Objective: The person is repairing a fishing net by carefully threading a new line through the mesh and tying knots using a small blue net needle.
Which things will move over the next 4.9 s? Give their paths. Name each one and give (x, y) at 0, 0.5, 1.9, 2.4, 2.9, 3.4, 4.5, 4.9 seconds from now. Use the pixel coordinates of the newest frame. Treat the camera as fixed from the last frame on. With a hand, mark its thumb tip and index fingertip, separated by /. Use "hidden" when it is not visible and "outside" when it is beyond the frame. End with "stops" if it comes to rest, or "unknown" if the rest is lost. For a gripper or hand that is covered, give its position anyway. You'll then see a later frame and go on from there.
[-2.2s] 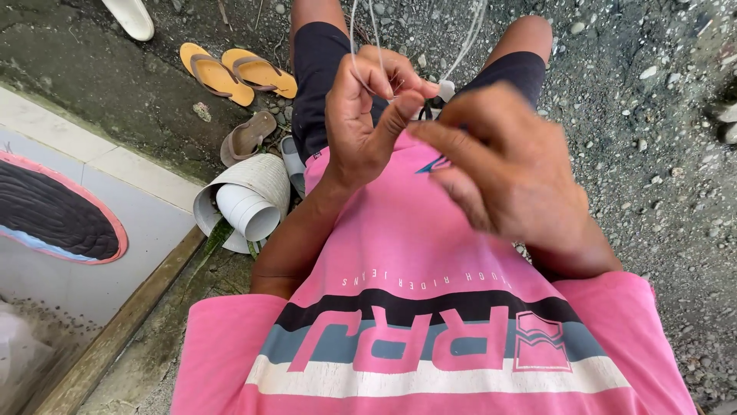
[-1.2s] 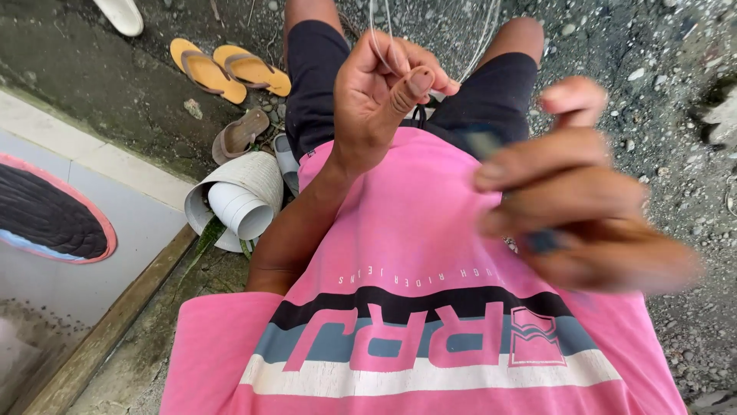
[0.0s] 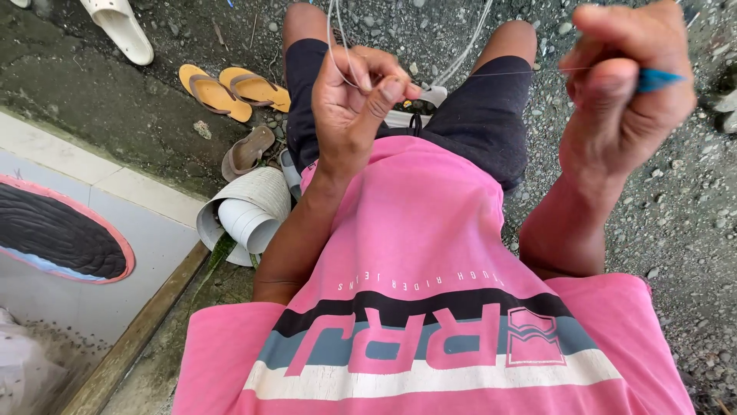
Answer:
blue net needle: (648, 80) (609, 23) (454, 102) (469, 102) (505, 212) (593, 250) (433, 96) (416, 106)
clear fishing net with white line: (409, 40) (397, 39) (413, 36) (419, 39) (404, 41) (411, 51) (420, 44) (424, 31)
left hand: (393, 82)/(364, 88) (384, 86)/(360, 96) (333, 117)/(366, 97) (422, 105)/(378, 105) (418, 96)/(372, 102) (414, 94)/(373, 107) (371, 163)/(365, 102) (335, 156)/(367, 108)
right hand: (605, 91)/(571, 37) (614, 37)/(562, 12) (449, 92)/(453, 91) (477, 152)/(453, 129) (470, 204)/(460, 197) (525, 257)/(493, 236) (458, 88)/(451, 82) (429, 113)/(427, 80)

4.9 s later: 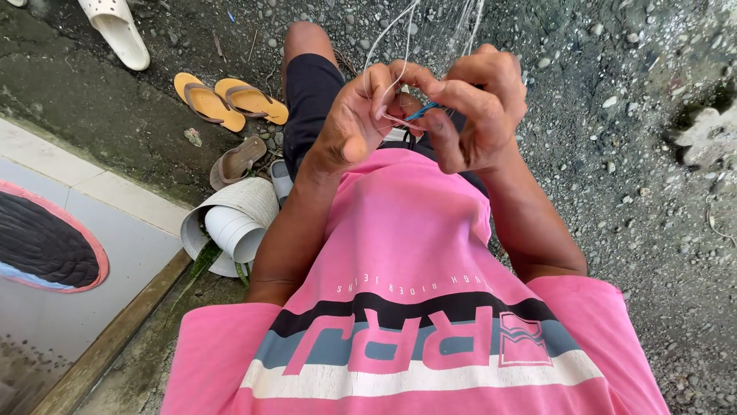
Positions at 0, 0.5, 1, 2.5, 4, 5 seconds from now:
blue net needle: (424, 112) (427, 106) (404, 183) (612, 90) (478, 123) (515, 162)
clear fishing net with white line: (435, 44) (434, 39) (431, 31) (418, 29) (424, 24) (423, 33)
left hand: (348, 152)/(377, 112) (349, 153)/(378, 111) (403, 173)/(380, 109) (358, 57)/(368, 77) (372, 104)/(383, 92) (426, 109)/(391, 103)
right hand: (435, 118)/(435, 88) (447, 109)/(447, 91) (415, 220)/(452, 196) (583, 81)/(573, 81) (486, 135)/(487, 133) (488, 159)/(492, 149)

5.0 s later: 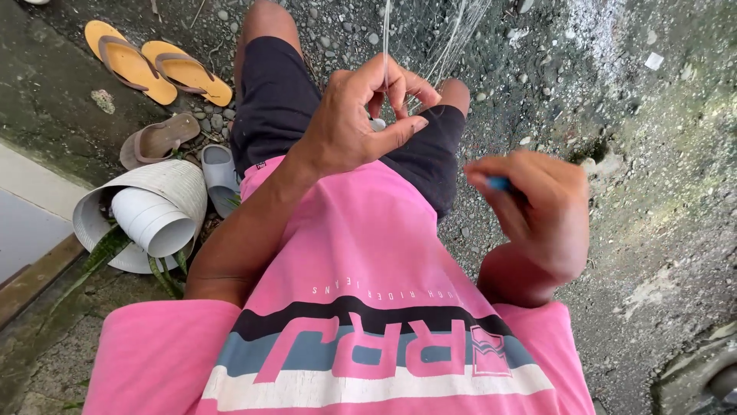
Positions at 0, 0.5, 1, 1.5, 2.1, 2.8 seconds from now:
blue net needle: (497, 183) (576, 259) (471, 130) (443, 109) (520, 159) (639, 239)
clear fishing net with white line: (438, 48) (443, 51) (436, 49) (441, 48) (449, 30) (427, 16)
left hand: (425, 120)/(395, 108) (428, 100)/(390, 103) (416, 164)/(381, 102) (400, 125)/(391, 104) (431, 149)/(390, 100) (432, 101)/(383, 93)
right hand: (475, 176)/(477, 168) (526, 251)/(509, 239) (488, 137)/(458, 118) (451, 110)/(463, 104) (382, 275)/(370, 270) (665, 244)/(585, 221)

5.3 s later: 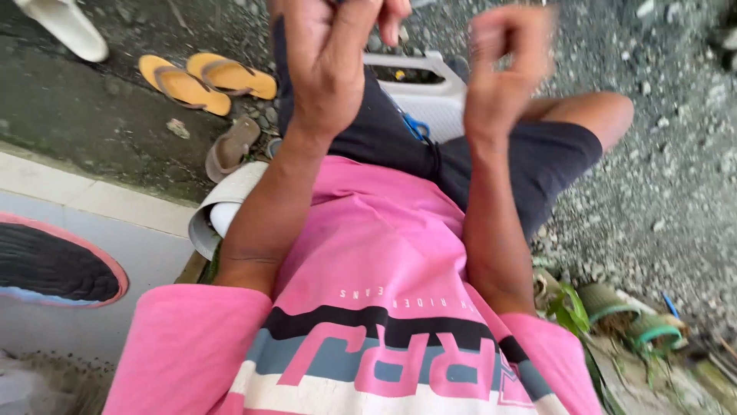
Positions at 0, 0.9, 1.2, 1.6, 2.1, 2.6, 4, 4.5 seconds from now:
blue net needle: hidden (273, 30) (314, 59) (342, 53) (351, 23) (505, 70) outside outside
blue-handled scissors: (413, 124) outside (473, 17) (490, 20) (567, 38) hidden outside hidden
right hand: (473, 44)/(479, 36) (464, 5)/outside (457, 29)/(468, 11) (480, 26)/(469, 12) outside (497, 75)/(455, 50) outside outside

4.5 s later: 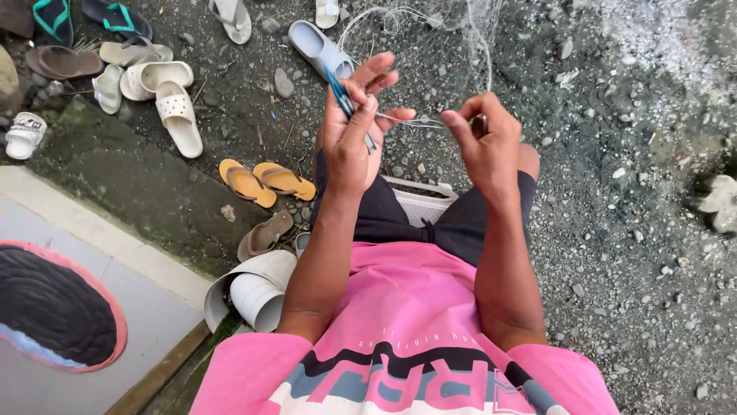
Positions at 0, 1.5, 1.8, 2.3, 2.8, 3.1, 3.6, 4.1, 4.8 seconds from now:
blue net needle: (346, 103) (359, 128) (367, 130) (346, 123) (353, 113) (370, 128) (358, 121) (364, 117) (338, 108)
clear fishing net with white line: (432, 52) (421, 77) (428, 85) (419, 77) (507, 47) (517, 61) (525, 57) (525, 44) (426, 45)
blue-handled scissors: hidden (419, 118) (426, 118) (443, 165) (527, 154) (554, 166) (567, 166) (554, 175) (416, 211)
left hand: (370, 99)/(366, 101) (392, 127)/(383, 125) (397, 126)/(393, 125) (370, 116)/(362, 103) (380, 104)/(365, 105) (398, 118)/(382, 120) (389, 115)/(370, 113) (393, 114)/(379, 110) (370, 105)/(353, 102)
right hand: (443, 111)/(460, 122) (416, 126)/(419, 110) (428, 121)/(426, 111) (479, 89)/(432, 97) (580, 104)/(584, 105) (613, 117)/(618, 115) (636, 125)/(643, 122) (616, 128)/(615, 121) (401, 184)/(401, 186)

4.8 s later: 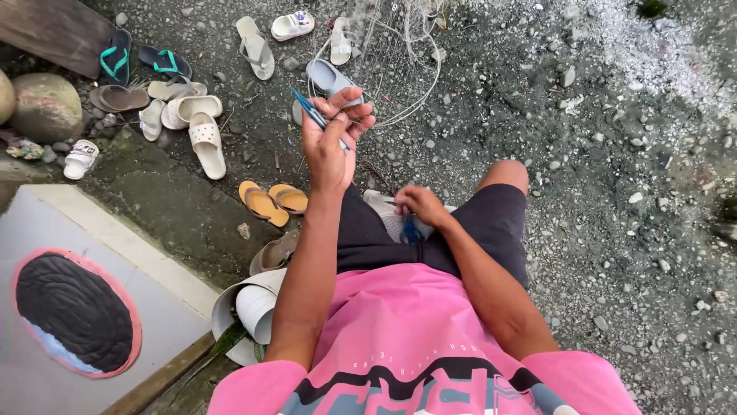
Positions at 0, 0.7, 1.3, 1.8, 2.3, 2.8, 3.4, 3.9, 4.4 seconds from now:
blue net needle: (317, 118) (413, 120) (388, 93) (383, 55) (394, 60) (385, 69) (380, 62) (376, 69) (376, 59)
clear fishing net with white line: (391, 63) (478, 12) (488, 33) (478, 56) (484, 83) (448, 75) (413, 52) (419, 56) (425, 44)
blue-handled scissors: (409, 225) (484, 150) (493, 153) (483, 156) (479, 162) (482, 207) hidden hidden hidden
left hand: (346, 115)/(329, 112) (409, 97)/(417, 92) (382, 58)/(397, 69) (396, 58)/(408, 71) (429, 81)/(406, 91) (415, 69)/(400, 81) (411, 74)/(395, 82) (412, 75)/(392, 81) (420, 54)/(391, 70)
right hand: (395, 198)/(395, 200) (533, 77)/(531, 62) (535, 100)/(535, 89) (514, 109)/(510, 103) (508, 111)/(503, 108) (483, 158)/(479, 166) (427, 45)/(426, 47) (433, 51)/(432, 54) (440, 43)/(443, 48)

